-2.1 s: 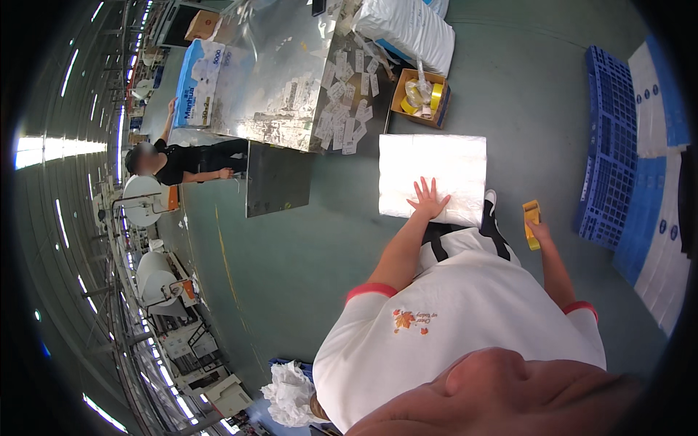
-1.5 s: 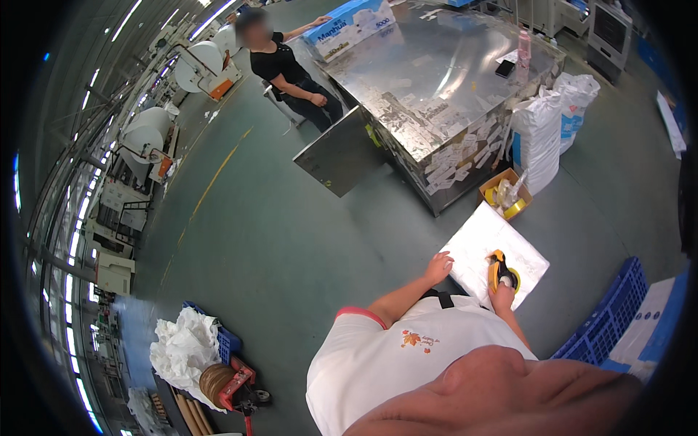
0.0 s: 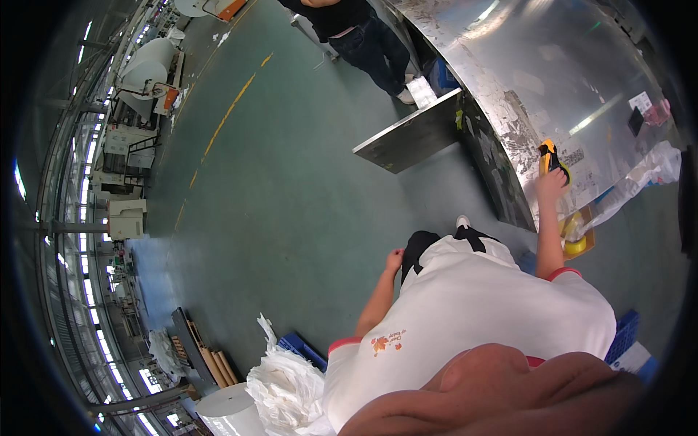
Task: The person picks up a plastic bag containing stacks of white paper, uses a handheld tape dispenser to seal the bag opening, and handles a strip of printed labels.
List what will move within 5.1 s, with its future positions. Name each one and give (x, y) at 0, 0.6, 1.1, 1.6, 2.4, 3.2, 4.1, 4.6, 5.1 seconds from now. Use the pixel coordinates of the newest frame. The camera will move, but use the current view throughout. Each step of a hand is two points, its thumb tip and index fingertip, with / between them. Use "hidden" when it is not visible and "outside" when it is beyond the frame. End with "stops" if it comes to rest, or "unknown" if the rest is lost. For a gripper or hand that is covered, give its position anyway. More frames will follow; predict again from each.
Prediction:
yellow and black tape dispenser: (553, 163) (554, 172) (554, 172) (554, 172) (548, 173) (577, 161) stops
left hand: (403, 251)/(403, 252) (388, 166)/(390, 168) (381, 151)/(381, 155) (440, 128)/(440, 132) (485, 90)/(486, 107) (489, 92)/(498, 117) stops
right hand: (540, 177)/(555, 165) (472, 149)/(485, 131) (478, 177)/(495, 170) (525, 166)/(519, 170) (530, 185)/(536, 184) (560, 166)/(567, 174) stops

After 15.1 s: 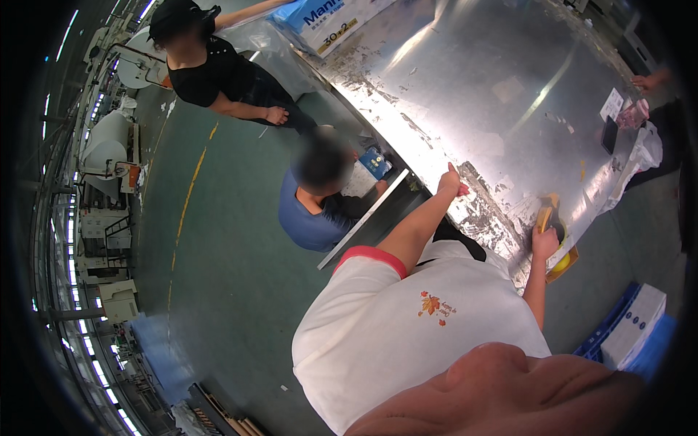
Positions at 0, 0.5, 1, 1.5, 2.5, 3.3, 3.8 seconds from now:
right hand: (538, 226)/(546, 233) (538, 226)/(547, 233) (537, 227)/(546, 234) (534, 227)/(542, 233) (530, 225)/(537, 231) (531, 226)/(538, 230) (515, 271)/(527, 270)

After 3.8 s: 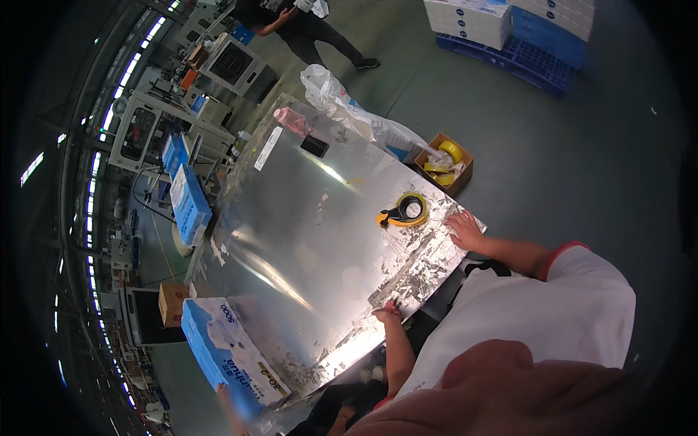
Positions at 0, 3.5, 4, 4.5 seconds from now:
folded strip of printed labels: (268, 148) (268, 148) (258, 144) (280, 97)
right hand: (451, 236)/(447, 224) (295, 125)/(282, 128) (280, 156)/(276, 158) (299, 115)/(298, 121)

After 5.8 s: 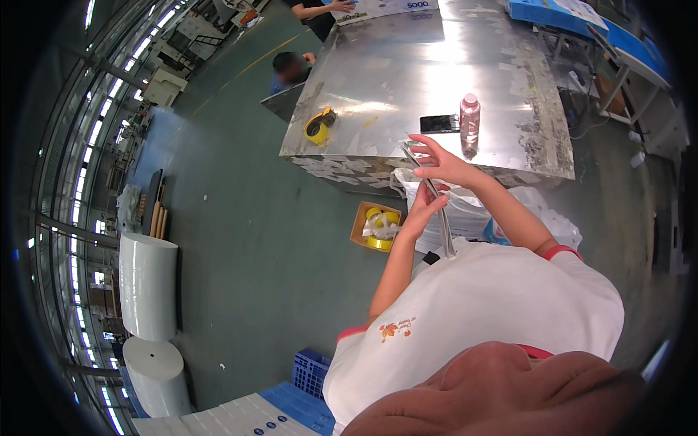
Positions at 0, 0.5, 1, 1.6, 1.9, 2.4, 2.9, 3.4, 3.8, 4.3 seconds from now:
folded strip of printed labels: (433, 193) (433, 199) (417, 197) (415, 186) (418, 177) (454, 201) (409, 170) (431, 175) (428, 203) (431, 206)
left hand: (446, 197)/(440, 179) (432, 202)/(434, 176) (413, 195)/(429, 182) (395, 189)/(413, 185) (386, 189)/(404, 184) (429, 211)/(413, 183) (415, 194)/(420, 189) (431, 200)/(435, 198) (414, 197)/(423, 198) (410, 196)/(421, 196)
right hand: (418, 172)/(414, 137) (418, 168)/(412, 141) (424, 162)/(417, 140) (439, 175)/(426, 178) (459, 190)/(445, 184) (440, 195)/(434, 193) (446, 166)/(437, 177) (441, 163)/(441, 166) (463, 183)/(461, 203) (450, 189)/(448, 191)

